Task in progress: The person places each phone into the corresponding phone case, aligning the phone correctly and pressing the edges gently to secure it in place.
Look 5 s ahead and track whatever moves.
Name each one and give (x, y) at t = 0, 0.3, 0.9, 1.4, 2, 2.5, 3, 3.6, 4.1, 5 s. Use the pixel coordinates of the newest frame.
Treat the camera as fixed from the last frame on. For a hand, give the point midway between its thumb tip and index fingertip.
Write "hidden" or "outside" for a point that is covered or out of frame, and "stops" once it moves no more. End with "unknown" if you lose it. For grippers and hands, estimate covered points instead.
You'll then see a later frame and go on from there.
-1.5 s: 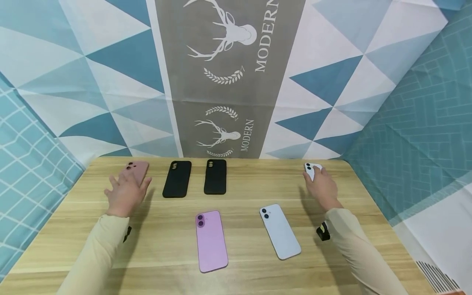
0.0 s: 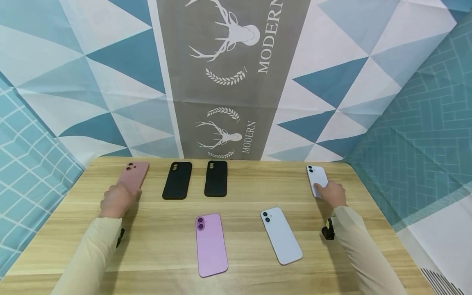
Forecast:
pink phone case: (131, 179) (131, 180) (130, 180) (129, 181) (128, 184) (130, 185) (140, 183) (152, 182) (161, 182) (173, 182)
white phone: (319, 180) (318, 181) (318, 181) (319, 181) (320, 183) (320, 183) (313, 181) (305, 180) (297, 180) (283, 182)
left hand: (123, 193) (122, 191) (119, 193) (110, 189) (107, 191) (111, 191) (121, 191) (133, 188) (144, 188) (157, 188)
right hand: (320, 191) (318, 193) (318, 191) (321, 188) (330, 187) (333, 187) (326, 185) (313, 180) (304, 179) (289, 179)

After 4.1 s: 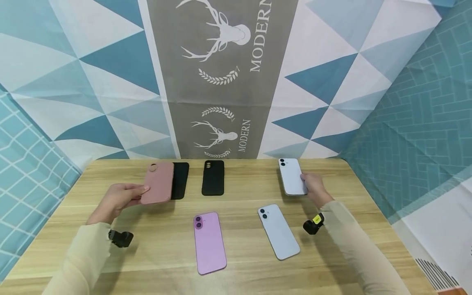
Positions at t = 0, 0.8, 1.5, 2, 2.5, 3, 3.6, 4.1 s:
pink phone case: (158, 183) (170, 182) (183, 182) (191, 181) (198, 183) (205, 184) (213, 183) (217, 184)
white phone: (292, 176) (279, 178) (271, 180) (266, 182) (261, 183) (258, 183) (255, 184) (252, 185)
left hand: (141, 189) (154, 188) (168, 189) (176, 188) (183, 190) (191, 191) (199, 190) (202, 191)
right hand: (300, 176) (285, 177) (277, 178) (272, 179) (267, 180) (264, 181) (261, 182) (256, 181)

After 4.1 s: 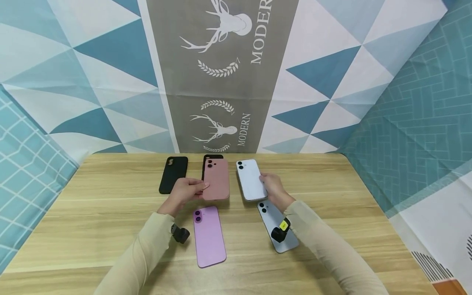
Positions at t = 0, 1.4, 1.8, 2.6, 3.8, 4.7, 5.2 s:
pink phone case: (216, 179) (228, 177) (229, 178) (235, 179) (241, 180) stops
left hand: (202, 186) (214, 185) (214, 186) (221, 186) (228, 189) stops
right hand: (256, 176) (252, 177) (252, 177) (248, 175) (245, 175) (242, 178) (244, 180)

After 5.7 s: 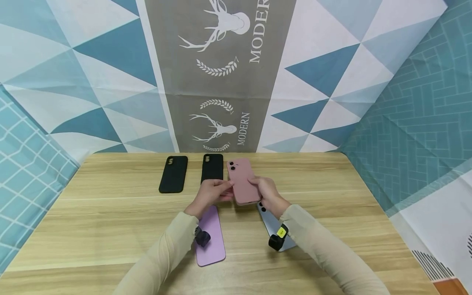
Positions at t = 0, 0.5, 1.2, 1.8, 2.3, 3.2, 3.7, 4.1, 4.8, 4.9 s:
pink phone case: (243, 181) (242, 183) (239, 192) (238, 194) (230, 186) (220, 175) (221, 175) (221, 175) (224, 177) (224, 178)
left hand: (228, 185) (223, 182) (219, 184) (217, 188) (208, 184) (199, 179) stops
right hand: (244, 178) (243, 179) (236, 186) (235, 187) (240, 181) (240, 186) (243, 186) (242, 184) (241, 179) (240, 179)

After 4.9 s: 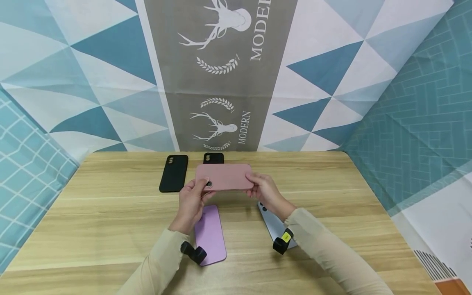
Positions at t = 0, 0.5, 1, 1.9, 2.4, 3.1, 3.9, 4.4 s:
pink phone case: (224, 177) (224, 173) (220, 174) (224, 188) (235, 202) (234, 197) (230, 183) (228, 182)
left hand: (202, 180) (212, 179) (215, 179) (213, 191) (224, 203) (224, 198) (218, 195) (211, 193)
right hand: (241, 178) (241, 176) (237, 178) (236, 180) (232, 179) (240, 176) (248, 172) (247, 175)

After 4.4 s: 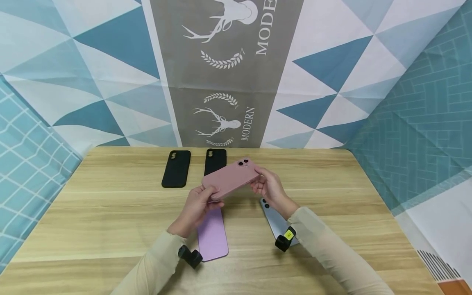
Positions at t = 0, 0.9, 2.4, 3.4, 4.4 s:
pink phone case: (231, 179) (229, 172) (219, 175) (226, 175) (229, 176)
left hand: (214, 190) (214, 182) (233, 186) (224, 185) (222, 186)
right hand: (250, 173) (249, 173) (240, 179) (246, 173) (233, 184)

